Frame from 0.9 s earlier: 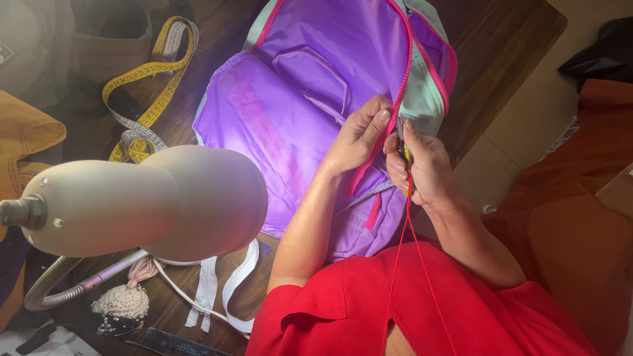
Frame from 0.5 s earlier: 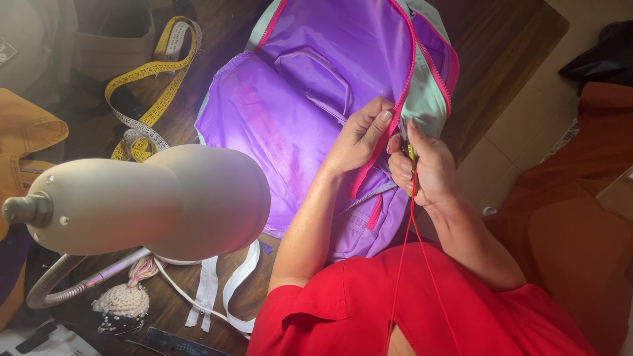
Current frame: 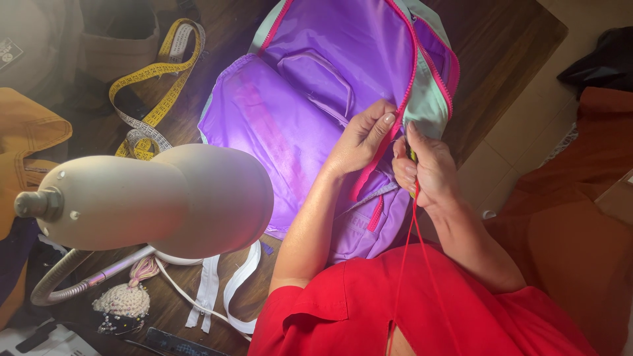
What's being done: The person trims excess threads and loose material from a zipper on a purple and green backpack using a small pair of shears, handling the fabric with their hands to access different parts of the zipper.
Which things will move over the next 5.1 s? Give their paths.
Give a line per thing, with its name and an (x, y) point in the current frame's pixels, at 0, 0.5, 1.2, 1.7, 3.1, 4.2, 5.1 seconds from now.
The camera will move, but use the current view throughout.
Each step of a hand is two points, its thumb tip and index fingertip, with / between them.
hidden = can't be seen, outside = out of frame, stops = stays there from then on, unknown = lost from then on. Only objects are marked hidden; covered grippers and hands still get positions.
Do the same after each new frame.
purple and green backpack: (331, 111) (330, 111) (331, 107) (332, 109) (330, 110) (341, 98) (333, 109)
small yellow shears with red cord: (411, 152) (431, 142) (470, 169) (415, 186) (457, 148) (413, 111) (459, 112)
left hand: (392, 114)/(398, 127) (397, 121)/(386, 130) (392, 114)/(394, 126) (394, 113)/(397, 126) (394, 118)/(394, 132) (399, 145)/(366, 112) (378, 103)/(380, 110)
right hand: (414, 124)/(395, 153) (392, 132)/(410, 144) (476, 136)/(459, 128) (425, 161)/(391, 181) (440, 147)/(437, 163) (389, 126)/(402, 121) (422, 118)/(449, 129)

